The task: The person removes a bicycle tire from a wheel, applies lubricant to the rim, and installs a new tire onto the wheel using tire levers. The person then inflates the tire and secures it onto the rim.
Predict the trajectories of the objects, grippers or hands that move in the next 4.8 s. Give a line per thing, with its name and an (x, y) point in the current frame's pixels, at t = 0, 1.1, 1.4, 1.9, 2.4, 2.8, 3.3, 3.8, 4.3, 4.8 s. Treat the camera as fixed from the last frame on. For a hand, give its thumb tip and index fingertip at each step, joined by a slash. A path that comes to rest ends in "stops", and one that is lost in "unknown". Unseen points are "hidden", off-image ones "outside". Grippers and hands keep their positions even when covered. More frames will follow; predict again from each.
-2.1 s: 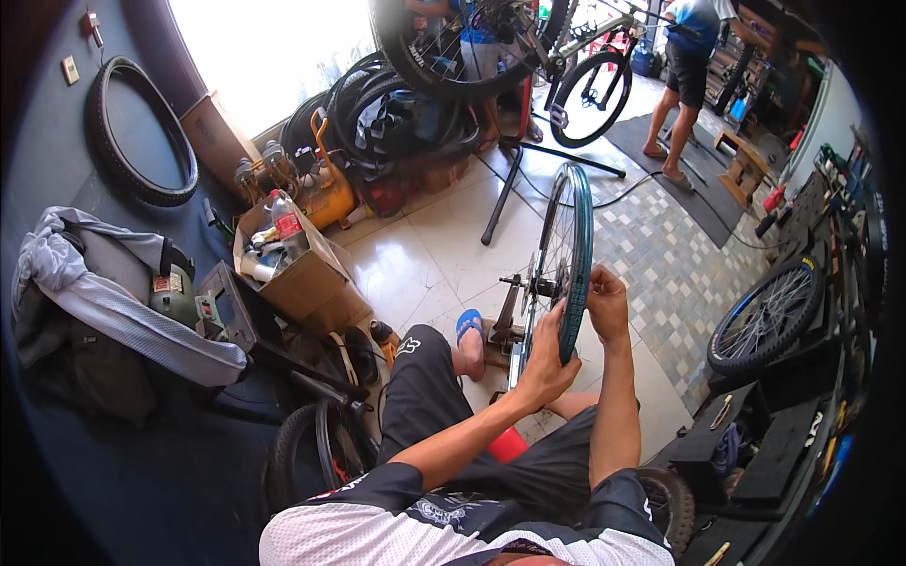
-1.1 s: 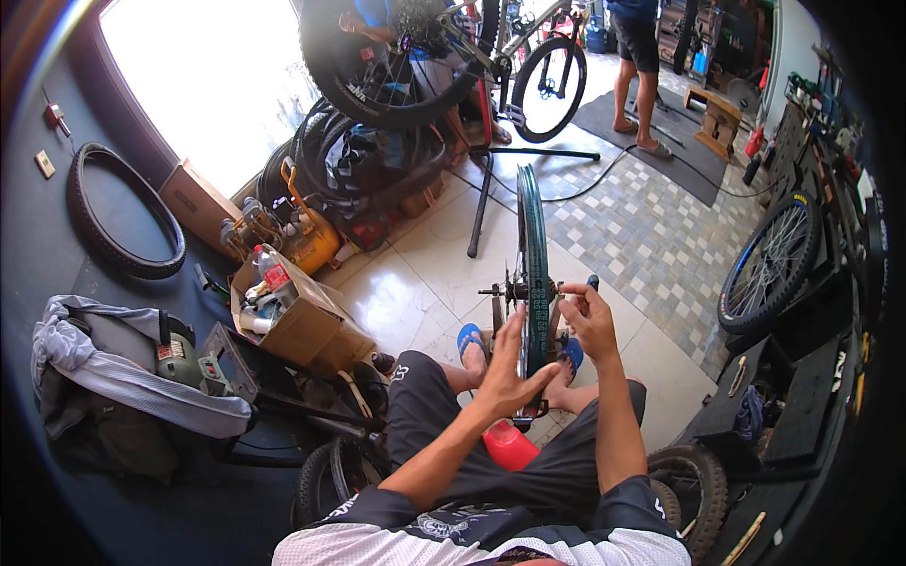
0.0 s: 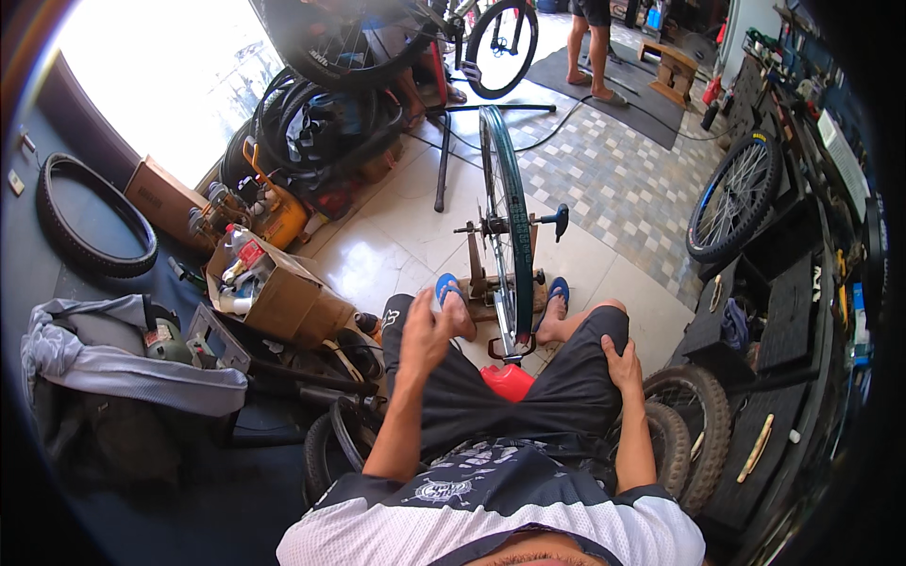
bicycle wheel with teal rim tape: (504, 226) (504, 221) (501, 224) (475, 203) (447, 172) stops
metal truing stand with wooden base: (490, 287) (503, 289) (505, 283) (498, 274) (476, 254) (474, 249) stops
blue T-handle wrench: (551, 219) (551, 219) (550, 211) (534, 203) (496, 206) stops
left hand: (448, 305)/(430, 288) (523, 200)/(511, 186) (513, 173)/(504, 167) (484, 147)/(477, 141) (412, 133)/(404, 127) (406, 134)/(388, 128) (413, 127)/(396, 117) (429, 118)/(412, 111) (434, 108)/(417, 104) (417, 117)/(397, 105)
right hand: (603, 339)/(630, 337) (640, 365)/(639, 355) (633, 364)/(633, 353) (624, 361)/(627, 347) (614, 371)/(620, 353) (612, 362)/(612, 343) (602, 316)/(606, 302) (527, 273)/(529, 267) (506, 282)/(514, 286) (509, 271)/(496, 294)

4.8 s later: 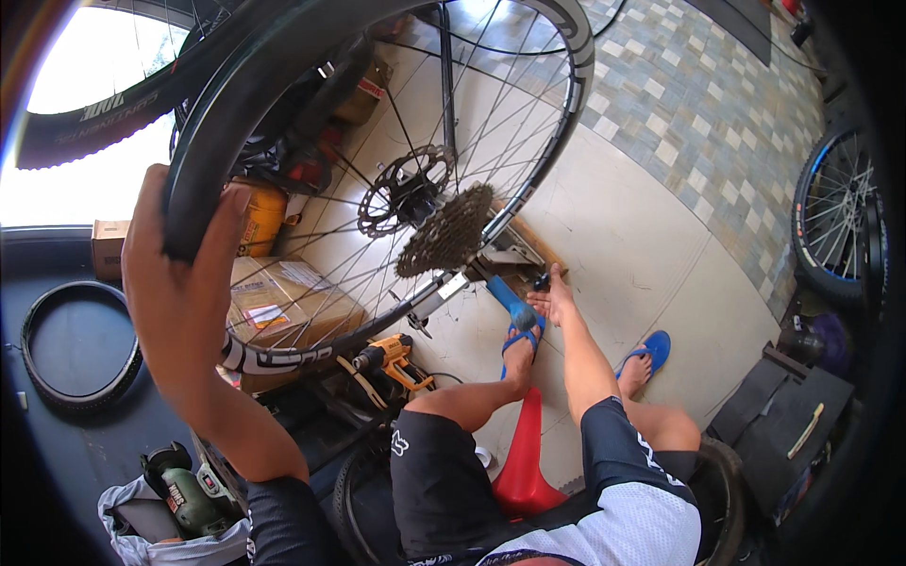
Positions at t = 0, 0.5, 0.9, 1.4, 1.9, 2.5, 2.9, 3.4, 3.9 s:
bicycle wheel with teal rim tape: (403, 191) (401, 176) (366, 250) (98, 400) hidden outside outside outside outside
blue T-handle wrench: (507, 299) (507, 299) (506, 290) outside hidden hidden hidden hidden hidden
left hand: (236, 194)/(193, 173) (260, 175)/(217, 167) (267, 174)/(249, 145) unknown
right hand: (556, 261)/(538, 285) (539, 283)/(545, 265) (498, 289)/(513, 254) (598, 518)/(614, 500) unknown

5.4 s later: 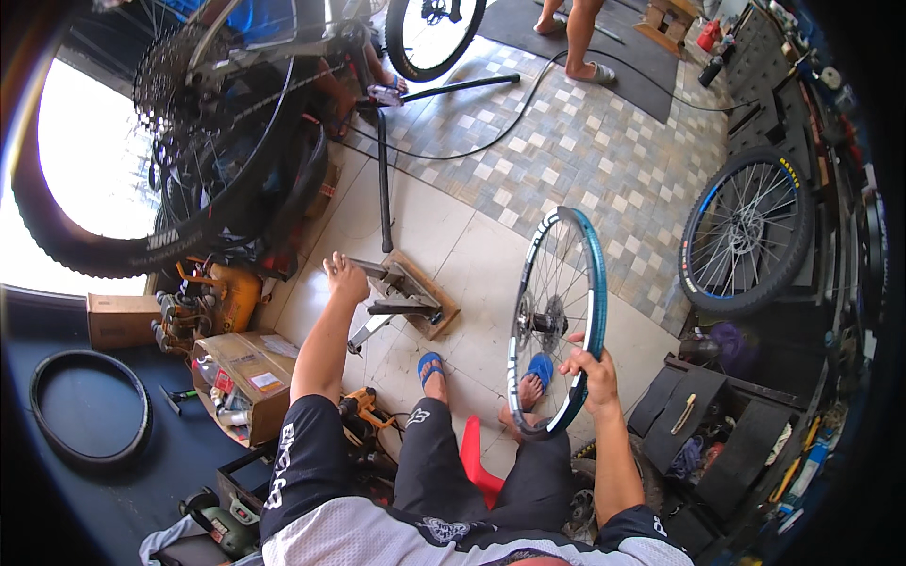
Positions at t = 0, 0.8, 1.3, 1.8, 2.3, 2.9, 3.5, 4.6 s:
bicycle wheel with teal rim tape: (555, 323) (607, 317) (583, 290) (597, 285) (619, 321) (560, 384) (371, 409) (263, 344)
metal truing stand with wooden base: (403, 297) (409, 310) (437, 275) (454, 201) stops
left hand: (365, 284)/(352, 264) (359, 297)/(360, 298) (407, 247)/(405, 250) (435, 134)/(436, 135) (474, 248)/(467, 251) (466, 420)/(438, 394) (381, 466)/(406, 470) (307, 414)/(323, 422)
right hand: (576, 349)/(571, 338) (632, 343)/(630, 347) (623, 323)/(620, 327) (608, 333)/(607, 334) (596, 393)/(598, 390) (576, 444)/(585, 434) (421, 423)/(428, 406) (276, 331)/(277, 322)

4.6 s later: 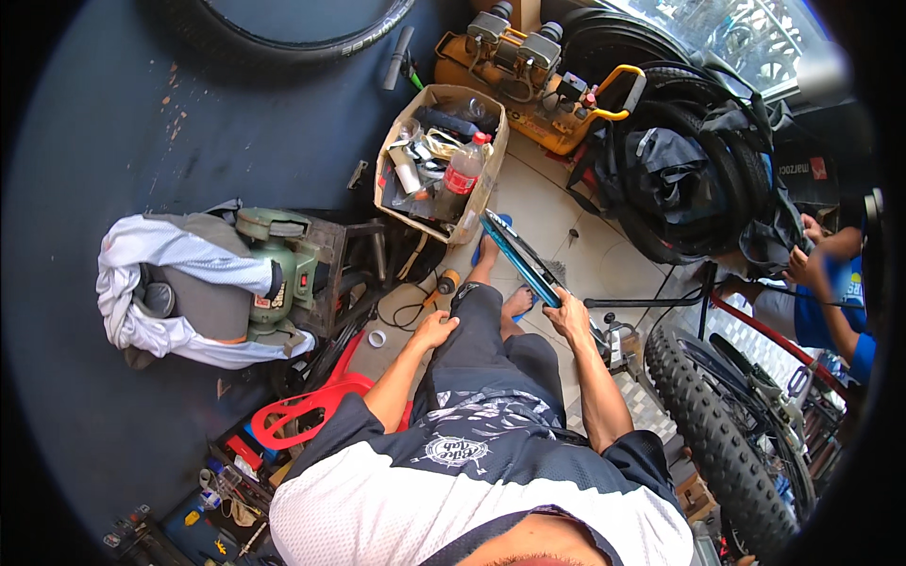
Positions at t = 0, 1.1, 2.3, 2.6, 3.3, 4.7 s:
white plastic cup: (405, 170) hidden (403, 190) (399, 177) stops
left hand: (458, 318)/(446, 313) (419, 143)/(411, 132) (410, 185)/(387, 164) (492, 169)/(472, 141) (437, 150)/(406, 141) (396, 188)/(373, 180)
right hand: (546, 309)/(553, 295) (544, 314)/(551, 301) (520, 327)/(537, 320) (514, 310)/(538, 298) (507, 286)/(525, 288) (505, 296)/(522, 294)

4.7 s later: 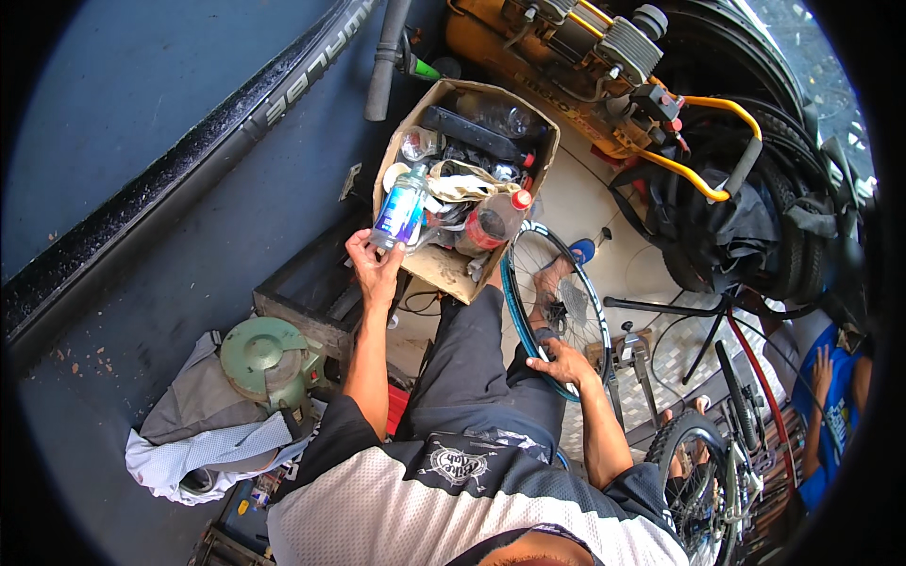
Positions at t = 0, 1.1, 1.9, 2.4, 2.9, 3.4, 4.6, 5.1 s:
clear bottle with blue label: (401, 209) (433, 230) stops
large Coca-Cola bottle with red cap: (493, 222) (467, 275) (465, 265) stops
green bottle with red label: hidden hidden hidden hidden (460, 162) (450, 200) (488, 207) (465, 176)
black bottle cap with valve stem: hidden hidden hidden hidden (520, 155) (518, 190) (507, 209) (678, 211)
black oil bottle with red and white label: (476, 136) (476, 136) (453, 137) (444, 139) (479, 137) stops
left hand: (404, 247)/(371, 231) (476, 306)/(491, 271) (517, 172)/(513, 171) (509, 168)/(507, 160) (437, 174)/(420, 152) (401, 219)/(404, 189) (504, 220)/(505, 195) (488, 181)/(478, 151)
right hand: (528, 364)/(545, 343) (522, 367)/(539, 347) (518, 366)/(531, 348) (526, 357)/(546, 332) (553, 291)/(567, 268) (536, 209)/(536, 179) (501, 219)/(517, 205) (669, 221)/(682, 206)

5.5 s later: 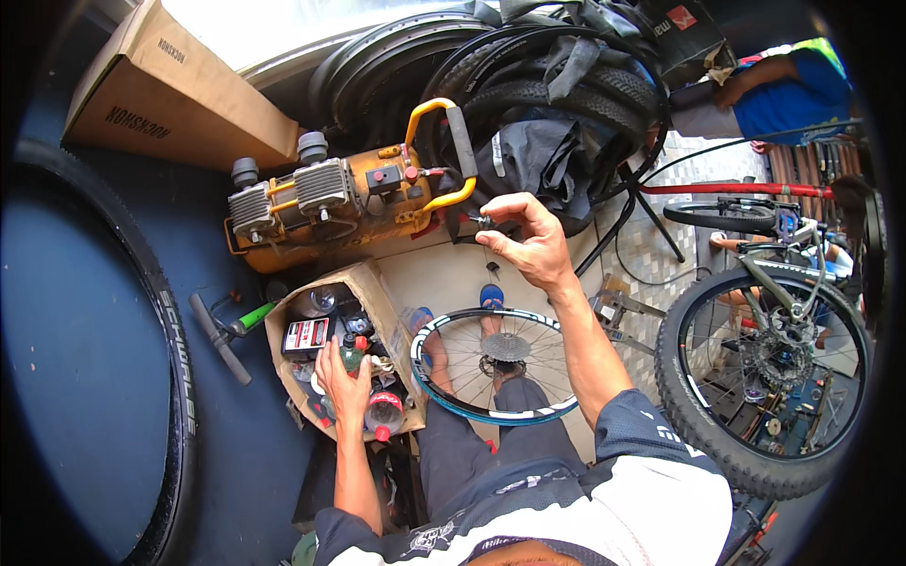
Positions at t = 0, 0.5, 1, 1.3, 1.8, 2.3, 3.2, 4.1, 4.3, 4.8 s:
black bottle cap with valve stem: (484, 222) (474, 296) (463, 335) (467, 333) (474, 325) (476, 333) (454, 333) (466, 336) (492, 312) (453, 316)
left hand: (367, 361)/(334, 338) (427, 334)/(420, 306) (445, 338)/(445, 328) (449, 343)/(447, 334) (453, 341)/(451, 331) (463, 342)/(458, 327) (447, 344)/(443, 328) (390, 333)/(318, 283) (389, 342)/(319, 299) (431, 426)/(418, 428)
right hand: (479, 241)/(489, 213) (478, 312)/(480, 283) (476, 349)/(475, 327) (474, 349)/(474, 323) (483, 345)/(477, 309) (494, 325)/(470, 315) (455, 351)/(457, 322) (479, 352)/(472, 303) (514, 321)/(487, 291) (447, 324)/(450, 309)

